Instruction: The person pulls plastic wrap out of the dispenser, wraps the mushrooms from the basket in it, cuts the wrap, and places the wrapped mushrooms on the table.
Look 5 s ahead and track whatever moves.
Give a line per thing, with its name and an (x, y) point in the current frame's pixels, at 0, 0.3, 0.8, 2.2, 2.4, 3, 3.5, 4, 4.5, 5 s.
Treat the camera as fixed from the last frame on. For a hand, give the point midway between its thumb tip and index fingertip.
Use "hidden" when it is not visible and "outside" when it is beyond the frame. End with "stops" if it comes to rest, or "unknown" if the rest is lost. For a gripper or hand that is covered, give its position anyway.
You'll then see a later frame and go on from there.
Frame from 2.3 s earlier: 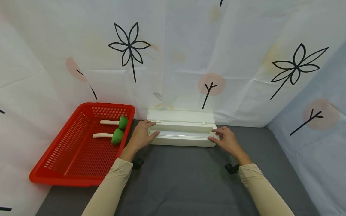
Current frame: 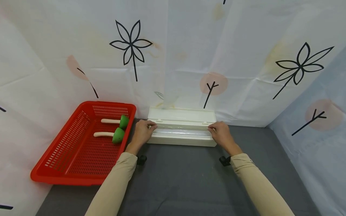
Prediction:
clear plastic wrap sheet: (182, 131) (183, 129) (184, 123) (186, 116) (185, 114) (187, 111) (188, 110) (189, 111) (189, 119) (190, 135)
left hand: (156, 126) (155, 123) (155, 114) (153, 99) (152, 97) (151, 91) (149, 88) (148, 91) (149, 103) (150, 121)
right hand: (208, 129) (209, 127) (213, 119) (221, 107) (222, 105) (227, 100) (231, 97) (236, 98) (237, 111) (235, 128)

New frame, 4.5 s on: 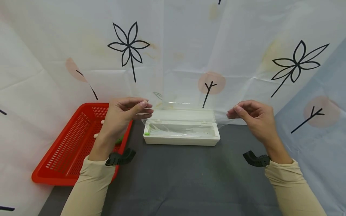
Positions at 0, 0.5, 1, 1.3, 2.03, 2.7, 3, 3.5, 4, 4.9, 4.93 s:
clear plastic wrap sheet: (185, 118) (187, 134) (184, 146) (183, 153) (184, 163) (182, 168) (181, 173) (181, 171) (182, 171) (181, 165) (181, 165)
left hand: (146, 103) (148, 121) (151, 138) (152, 148) (156, 182) (155, 193) (157, 186) (159, 178) (161, 177) (160, 165) (160, 165)
right hand: (234, 110) (233, 127) (223, 144) (219, 155) (215, 189) (214, 199) (214, 198) (206, 183) (203, 173) (201, 166) (201, 166)

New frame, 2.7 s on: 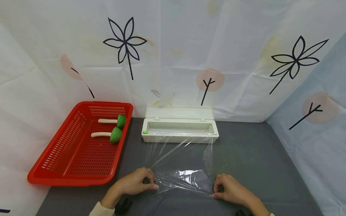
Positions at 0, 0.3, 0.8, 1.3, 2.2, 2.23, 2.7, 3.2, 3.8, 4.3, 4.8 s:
left hand: (154, 191) (155, 185) (158, 177) (160, 176) (159, 164) (158, 163) (153, 157) (139, 144) (107, 125) (113, 133) (115, 135)
right hand: (213, 197) (213, 196) (205, 181) (201, 171) (200, 164) stops

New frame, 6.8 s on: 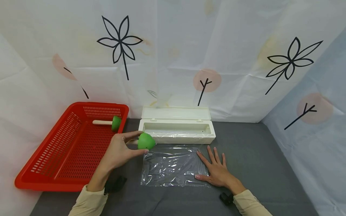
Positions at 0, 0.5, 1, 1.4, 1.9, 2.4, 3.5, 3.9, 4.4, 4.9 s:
clear plastic wrap sheet: (175, 164) (175, 164) (175, 164) (175, 164) (175, 164) (175, 164) (177, 164) (177, 162) (176, 158) (176, 153)
green-capped toy mushroom: (141, 142) (162, 154) (175, 164) (181, 167) (181, 168) (183, 166) (180, 167) (180, 167) (179, 159) (177, 154)
left hand: (144, 142) (167, 155) (181, 164) (187, 166) (189, 168) (187, 166) (151, 183) (149, 184) (147, 161) (148, 151)
right hand: (196, 165) (196, 164) (196, 164) (196, 165) (198, 167) (200, 168) (205, 183) (206, 185) (205, 170) (207, 154)

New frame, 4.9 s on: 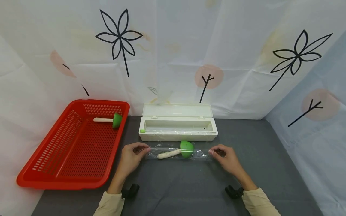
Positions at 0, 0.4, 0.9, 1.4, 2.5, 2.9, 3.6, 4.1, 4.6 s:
clear plastic wrap sheet: (177, 152) (178, 148) (178, 149) (178, 148) (178, 146) (179, 137) (180, 117) (180, 114) (181, 114)
green-capped toy mushroom: (178, 152) (178, 151) (179, 150) (179, 151) (178, 150) (181, 139) (182, 116) (183, 112) (184, 110)
left hand: (149, 149) (149, 140) (150, 142) (154, 146) (163, 151) (165, 139) (164, 115) (163, 110) (163, 109)
right hand: (209, 152) (207, 142) (206, 142) (202, 147) (190, 148) (194, 141) (197, 118) (199, 114) (201, 113)

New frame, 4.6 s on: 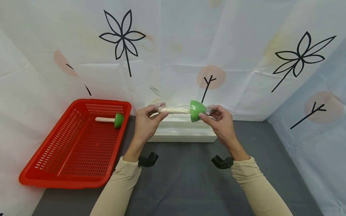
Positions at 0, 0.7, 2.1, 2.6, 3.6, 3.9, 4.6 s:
clear plastic wrap sheet: (182, 114) (183, 134) (180, 145) stops
green-capped toy mushroom: (186, 110) (187, 135) (184, 145) (183, 146) stops
small green cutter slider: (144, 131) (144, 131) (144, 131) (144, 131) (144, 131) (144, 131) (152, 131)
left hand: (165, 109) (168, 133) (169, 147) (168, 147) (153, 128) (150, 129) (154, 132)
right hand: (203, 114) (203, 129) (191, 148) (191, 148) (205, 134) stops

